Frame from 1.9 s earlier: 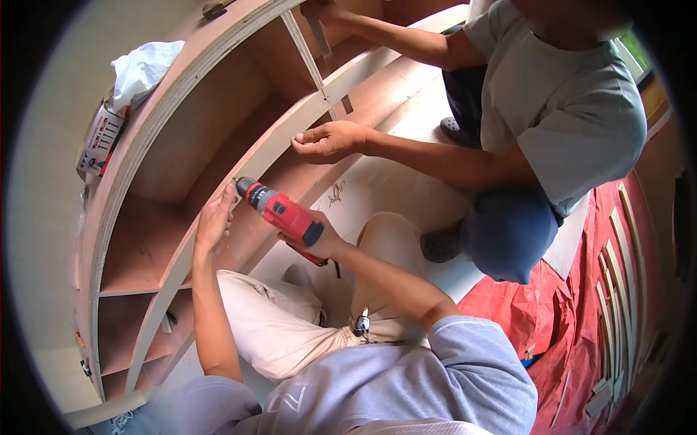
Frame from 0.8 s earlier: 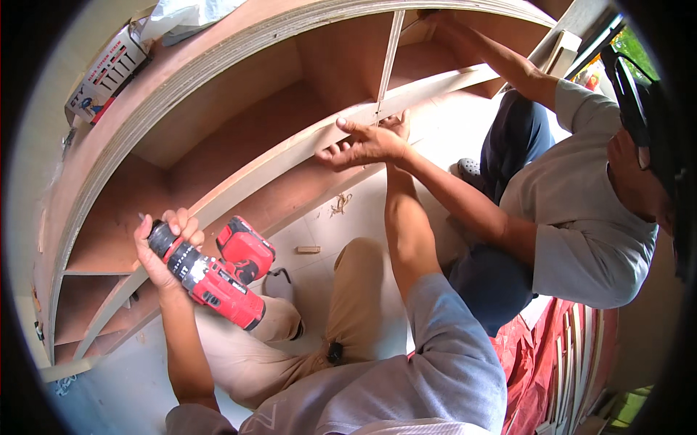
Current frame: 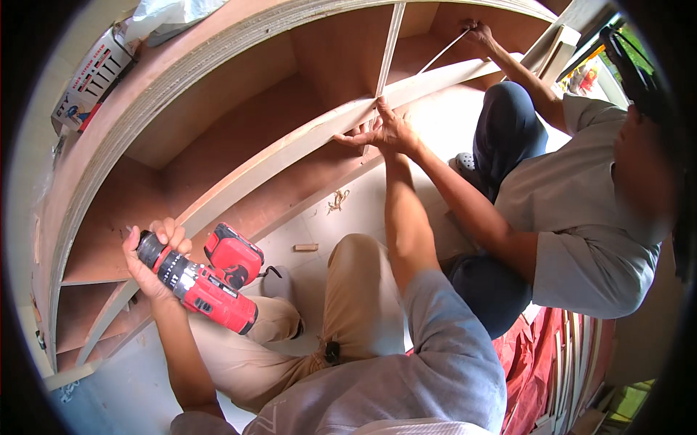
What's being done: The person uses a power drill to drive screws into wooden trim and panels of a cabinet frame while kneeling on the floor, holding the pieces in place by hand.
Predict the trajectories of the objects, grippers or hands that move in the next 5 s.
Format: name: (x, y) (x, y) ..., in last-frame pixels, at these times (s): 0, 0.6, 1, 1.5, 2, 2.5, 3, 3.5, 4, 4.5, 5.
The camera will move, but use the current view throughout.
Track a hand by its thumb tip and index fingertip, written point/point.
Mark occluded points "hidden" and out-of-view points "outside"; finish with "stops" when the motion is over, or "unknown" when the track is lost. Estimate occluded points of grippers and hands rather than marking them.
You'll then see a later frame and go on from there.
red cordless drill: (206, 282) (215, 289) (214, 297) (216, 304) (215, 301) (213, 299) (212, 303) (209, 304) (208, 304) (205, 303) (203, 296)
right hand: (374, 119)/(370, 112) (304, 278)/(302, 268) (301, 267)/(301, 251) (301, 274)/(303, 257) (299, 271)/(300, 255) (300, 271)/(301, 255) (297, 271)/(299, 256) (295, 261)/(295, 246) (299, 236)/(302, 226) (296, 239)/(299, 228) (300, 222)/(301, 215)

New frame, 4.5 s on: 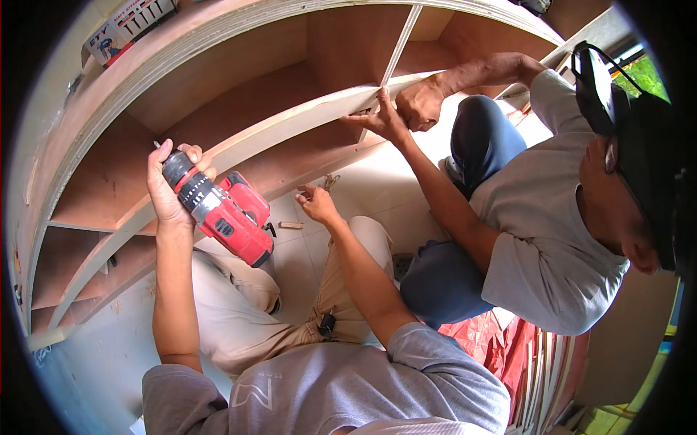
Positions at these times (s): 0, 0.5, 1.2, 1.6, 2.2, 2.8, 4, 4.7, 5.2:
red cordless drill: (223, 212) (222, 205) (229, 207) (236, 212) (228, 218) (228, 216) (215, 288) (132, 152) hidden
left hand: (165, 140)/(188, 161) (164, 132)/(185, 156) (176, 134)/(193, 153) (183, 136)/(203, 158) (175, 140)/(195, 162) (177, 143)/(195, 163) (164, 235)/(180, 242) (167, 215)/(170, 217) unknown
right hand: (297, 196)/(300, 188) (303, 181)/(303, 176) (261, 238)/(255, 190) (256, 240)/(261, 186) unknown

